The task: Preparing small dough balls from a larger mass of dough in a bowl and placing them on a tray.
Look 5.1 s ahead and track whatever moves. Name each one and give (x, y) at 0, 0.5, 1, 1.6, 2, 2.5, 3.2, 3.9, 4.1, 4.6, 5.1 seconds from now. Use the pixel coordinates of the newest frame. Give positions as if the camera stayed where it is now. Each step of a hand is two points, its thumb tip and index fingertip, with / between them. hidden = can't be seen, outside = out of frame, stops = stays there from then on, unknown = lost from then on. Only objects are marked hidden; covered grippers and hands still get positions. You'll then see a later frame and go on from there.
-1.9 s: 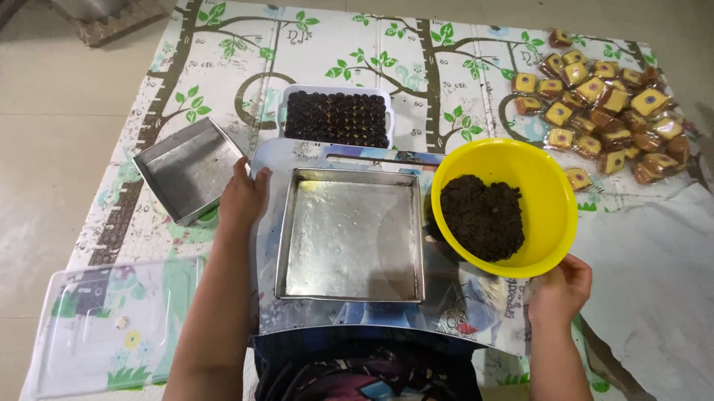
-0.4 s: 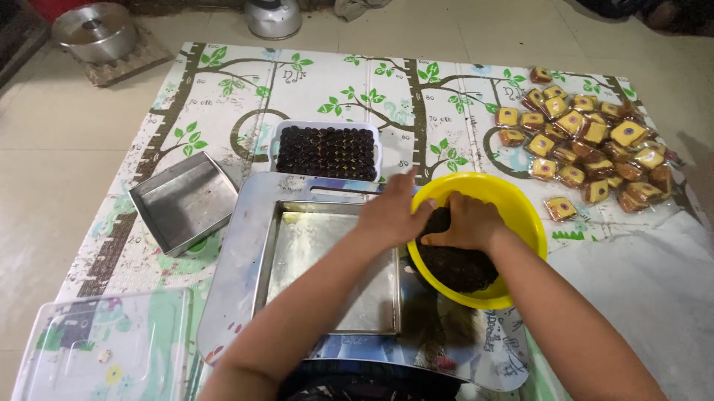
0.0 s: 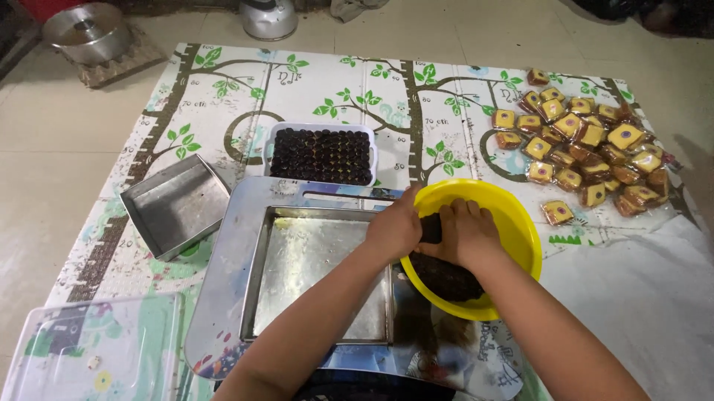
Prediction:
dark chocolate dough mass: (446, 265) (449, 264) (447, 263) (452, 259) (454, 255) (457, 256) (504, 211) (333, 253) (325, 253) (327, 271) (333, 272)
yellow plastic bowl: (470, 248) (468, 247) (469, 247) (467, 244) (468, 245) (473, 244) (461, 242) (451, 243) stops
left hand: (413, 211)/(415, 184) (411, 209)/(413, 182) (411, 208)/(412, 180) (410, 205)/(412, 180) (411, 206)/(412, 181) (412, 206)/(414, 181) (393, 201)/(400, 195) (264, 245)/(257, 234) (266, 252)/(262, 244) (264, 257)/(263, 250) (264, 256)/(262, 251)
right hand: (421, 247)/(448, 214) (418, 230)/(454, 215) (419, 240)/(457, 221) (422, 232)/(459, 228) (434, 209)/(453, 219) (427, 259)/(434, 222) (498, 210)/(507, 189) (334, 263)/(337, 216) (333, 267)/(322, 225) (332, 319)/(308, 266) (460, 274)/(462, 231)

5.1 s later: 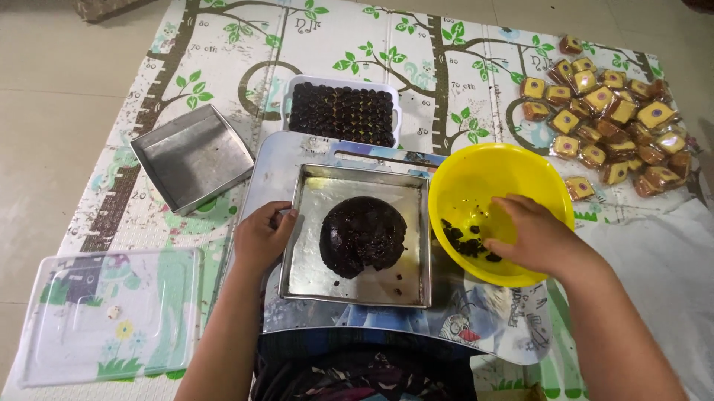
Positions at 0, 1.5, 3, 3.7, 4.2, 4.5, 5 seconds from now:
small dark dough scraps: (469, 244) (469, 235) (471, 242) (449, 213) (481, 251) stops
right hand: (492, 245)/(497, 202) (465, 244)/(465, 225) (479, 252)/(468, 242) (439, 228)/(437, 211) (368, 234)/(356, 210) (365, 237)/(350, 213) (442, 238)/(439, 205)

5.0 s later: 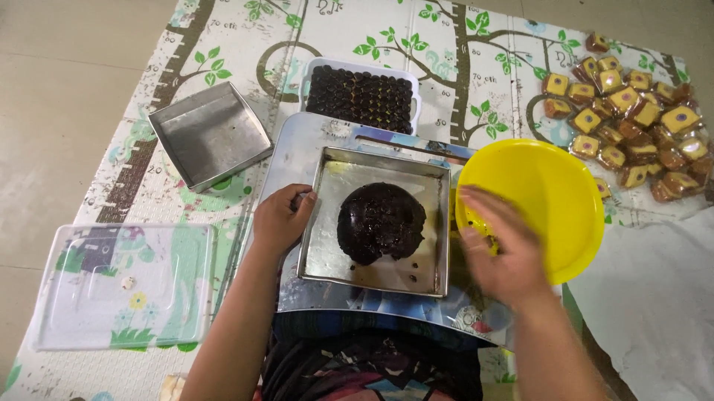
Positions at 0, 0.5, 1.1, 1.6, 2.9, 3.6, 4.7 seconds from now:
right hand: (464, 227)/(463, 194) (502, 257)/(499, 238) (496, 250)/(491, 246) (439, 224)/(439, 213) (490, 224)/(483, 209) (488, 248)/(480, 234) (486, 245)/(487, 236)

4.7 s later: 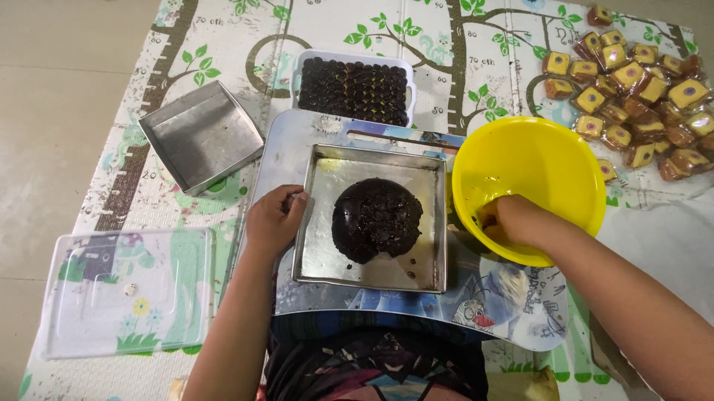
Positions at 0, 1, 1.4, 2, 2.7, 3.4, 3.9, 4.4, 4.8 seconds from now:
right hand: (484, 234)/(485, 225) (387, 224)/(388, 226) (414, 255)/(393, 229) (413, 275)/(414, 253) (400, 267)/(400, 269) (346, 271)/(356, 273) (379, 228)/(372, 220) (355, 261)/(366, 196) (378, 263)/(362, 199)

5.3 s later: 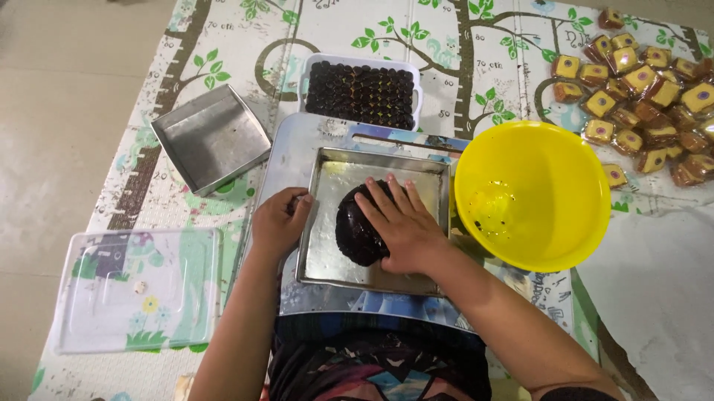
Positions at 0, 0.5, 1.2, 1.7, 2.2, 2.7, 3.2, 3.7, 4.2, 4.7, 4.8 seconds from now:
right hand: (384, 258)/(358, 193) (359, 258)/(363, 183) (362, 223)/(388, 174) (363, 228)/(385, 181) (363, 227)/(380, 179) (358, 223)/(361, 200) (378, 211)/(392, 175) (383, 210)/(397, 184) (378, 215)/(399, 191) (369, 245)/(363, 210) (359, 249)/(357, 220)

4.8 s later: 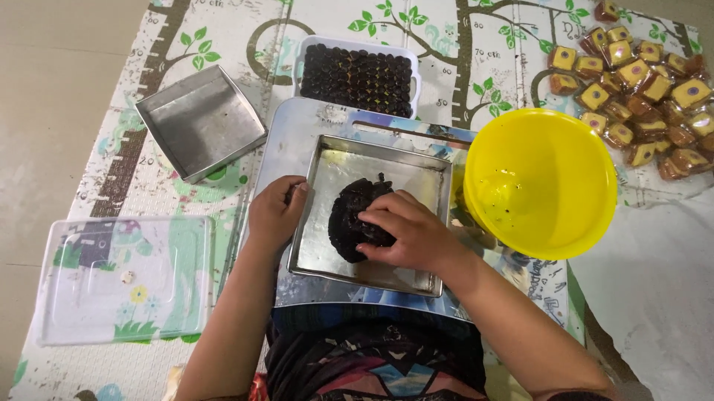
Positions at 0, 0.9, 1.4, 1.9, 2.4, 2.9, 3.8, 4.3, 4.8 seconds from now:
dark chocolate dough mass: (364, 221) (361, 216) (365, 226) (371, 226) (365, 217) (369, 207) (367, 219) (372, 215) (346, 220)
left hand: (303, 187)/(304, 184) (300, 189)/(303, 184) (304, 191)/(305, 185) (304, 189)/(306, 184) (307, 191)/(307, 184) (306, 193)/(306, 187) (307, 200)/(306, 193) stops
right hand: (359, 244)/(357, 214) (352, 221)/(351, 219) (349, 219)/(350, 210) (387, 219)/(402, 210) (335, 185)/(360, 211) (325, 213)/(349, 233) (388, 253)/(398, 180) (407, 247)/(396, 207) (354, 237)/(353, 200)

